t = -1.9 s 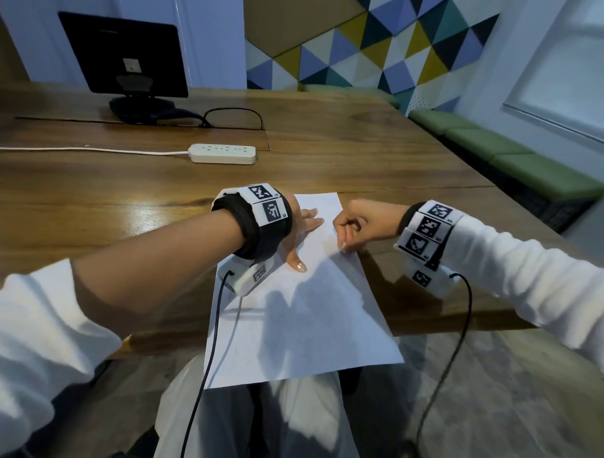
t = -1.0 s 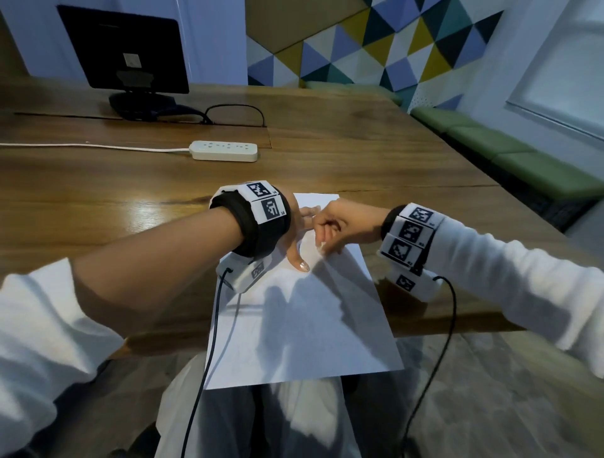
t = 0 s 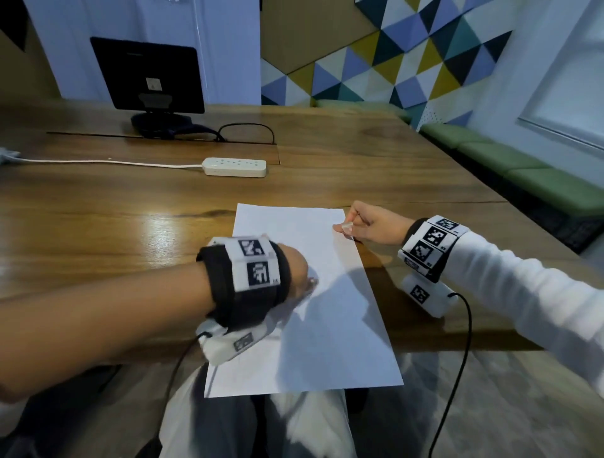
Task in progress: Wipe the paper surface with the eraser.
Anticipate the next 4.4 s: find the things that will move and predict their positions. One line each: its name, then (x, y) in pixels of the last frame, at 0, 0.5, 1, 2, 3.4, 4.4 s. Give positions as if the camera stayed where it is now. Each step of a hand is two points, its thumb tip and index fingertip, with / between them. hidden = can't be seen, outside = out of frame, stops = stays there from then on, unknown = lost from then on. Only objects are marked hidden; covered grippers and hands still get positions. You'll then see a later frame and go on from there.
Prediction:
small white eraser: (346, 228) (347, 228) (348, 229) (347, 258) (344, 278) (335, 285)
left hand: (312, 281)/(290, 257) (284, 285)/(256, 250) (242, 280)/(211, 248) (328, 298)/(330, 239) (335, 306)/(331, 242) (318, 305)/(318, 243)
right hand: (338, 229)/(347, 227) (339, 229)/(349, 227) (342, 230)/(349, 228) (349, 262)/(345, 254) (344, 281)/(345, 278) (334, 287)/(337, 283)

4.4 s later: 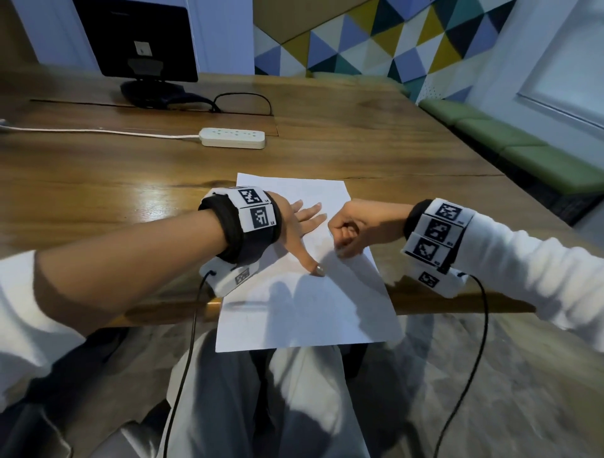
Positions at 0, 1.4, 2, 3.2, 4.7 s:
small white eraser: (338, 251) (326, 238) (317, 236) (305, 230) (282, 248)
left hand: (321, 271)/(319, 213) (326, 269)/(322, 219) (305, 273)/(308, 214) (298, 274)/(300, 217) (280, 272)/(292, 225)
right hand: (337, 254)/(340, 249) (324, 242)/(324, 238) (318, 239)/(317, 235) (308, 234)/(307, 232) (282, 252)/(282, 247)

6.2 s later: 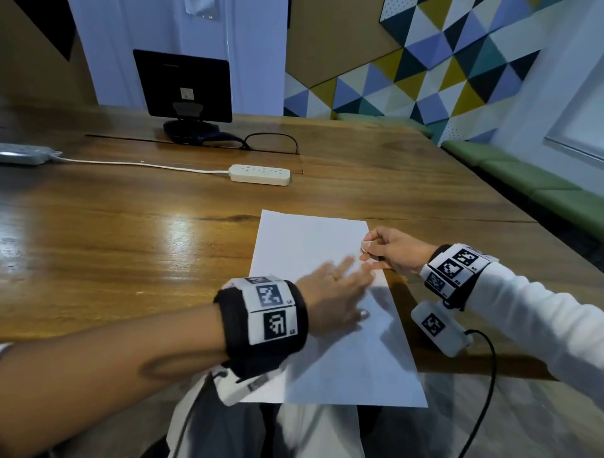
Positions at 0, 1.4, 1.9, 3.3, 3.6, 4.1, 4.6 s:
small white eraser: (364, 247) (314, 259) (313, 257) (273, 274) (278, 272) (283, 279) (263, 306)
left hand: (365, 310)/(367, 268) (292, 292)/(298, 233) (292, 292)/(297, 234) (249, 317)/(266, 248) stops
right hand: (362, 245)/(363, 243) (318, 259)/(319, 253) (315, 258)/(316, 250) (274, 278)/(274, 270) (283, 279)/(279, 274) (287, 284)/(285, 279) (266, 308)/(264, 299)

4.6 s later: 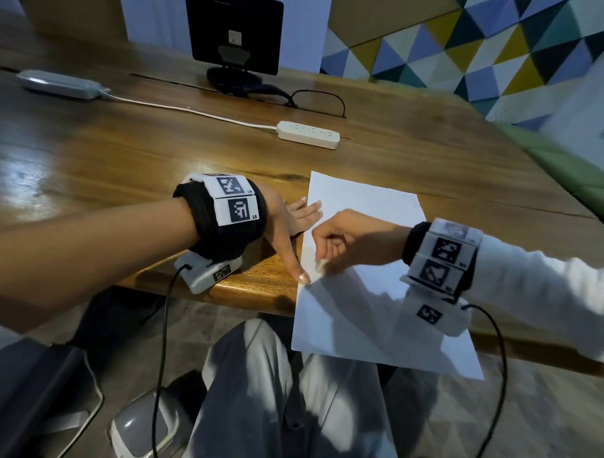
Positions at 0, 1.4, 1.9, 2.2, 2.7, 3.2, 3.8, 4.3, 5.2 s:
small white eraser: (321, 266) (324, 252) (333, 257) (340, 253) (336, 255) (315, 245) (344, 221) (388, 234) (347, 235)
white sheet of paper: (376, 265) (376, 265) (376, 265) (376, 265) (376, 265) (376, 265) (376, 265) (376, 265) (373, 248)
left hand: (301, 278)/(318, 210) (296, 281)/(319, 212) (295, 281)/(317, 208) (296, 281)/(317, 209) (295, 281)/(318, 210) (299, 281)/(317, 215) (295, 281)/(319, 213) (339, 279)/(323, 235) (340, 292)/(336, 232)
right hand: (322, 269)/(324, 259) (323, 260)/(327, 254) (331, 263)/(335, 256) (340, 259)/(343, 255) (338, 259)/(339, 255) (316, 245)/(317, 239) (342, 226)/(348, 220) (386, 234)/(395, 231) (350, 241)/(353, 233)

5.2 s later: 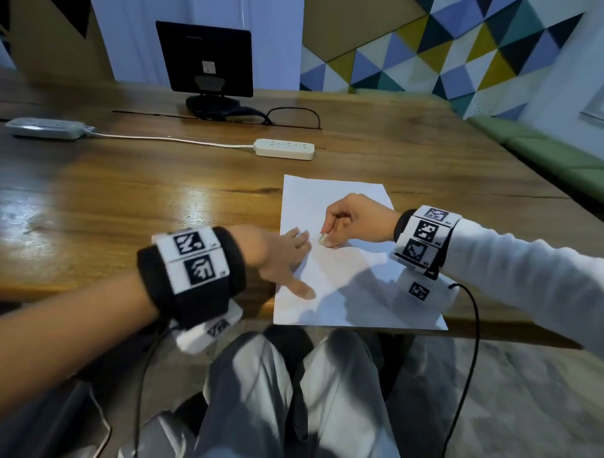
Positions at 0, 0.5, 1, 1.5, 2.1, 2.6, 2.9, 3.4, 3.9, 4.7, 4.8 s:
small white eraser: (323, 239) (317, 247) (322, 240) (327, 237) (339, 249) (344, 251) (340, 258) (319, 237) (312, 241) (371, 219) (372, 222)
left hand: (316, 293)/(311, 237) (305, 288)/(312, 220) (305, 290)/(310, 219) (304, 290)/(309, 220) (304, 290)/(309, 219) (303, 291)/(309, 219) (303, 291)/(309, 219) (305, 290)/(310, 219) (304, 289)/(309, 221) (377, 296)/(384, 261) (347, 278)/(336, 240)
right hand: (326, 245)/(328, 237) (320, 250)/(319, 244) (325, 245)/(323, 240) (327, 243)/(329, 237) (340, 250)/(342, 244) (345, 252)/(345, 247) (342, 257)/(341, 252) (323, 238)/(323, 233) (319, 240)/(317, 235) (368, 215)/(377, 214) (369, 218)/(378, 217)

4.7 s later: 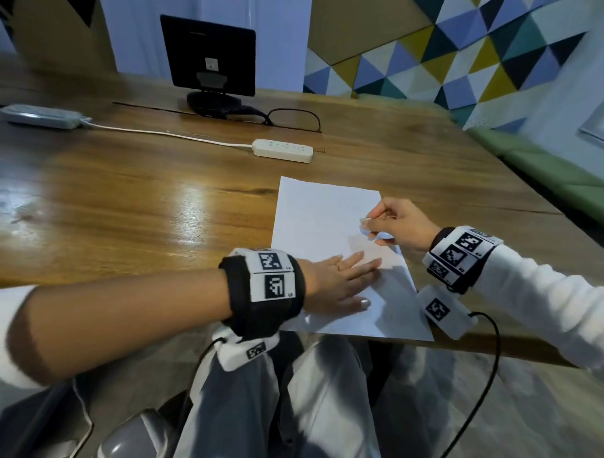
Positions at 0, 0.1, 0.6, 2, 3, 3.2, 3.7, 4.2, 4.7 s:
small white eraser: (364, 226) (365, 229) (340, 254) (353, 260) (363, 255) (364, 257) (371, 267) (378, 276) (378, 266)
left hand: (366, 303)/(375, 268) (336, 284)/(329, 244) (325, 288)/(327, 229) (325, 286)/(325, 227) (327, 288)/(344, 238) (323, 289)/(346, 239) (320, 290)/(349, 238) (322, 290)/(354, 237) (357, 294)/(351, 241)
right hand: (361, 221)/(371, 221) (363, 225)/(371, 224) (343, 258)/(342, 252) (353, 263)/(354, 258) (364, 261)/(366, 255) (368, 261)/(366, 255) (370, 268)/(372, 264) (376, 275)/(379, 269) (375, 271)/(379, 265)

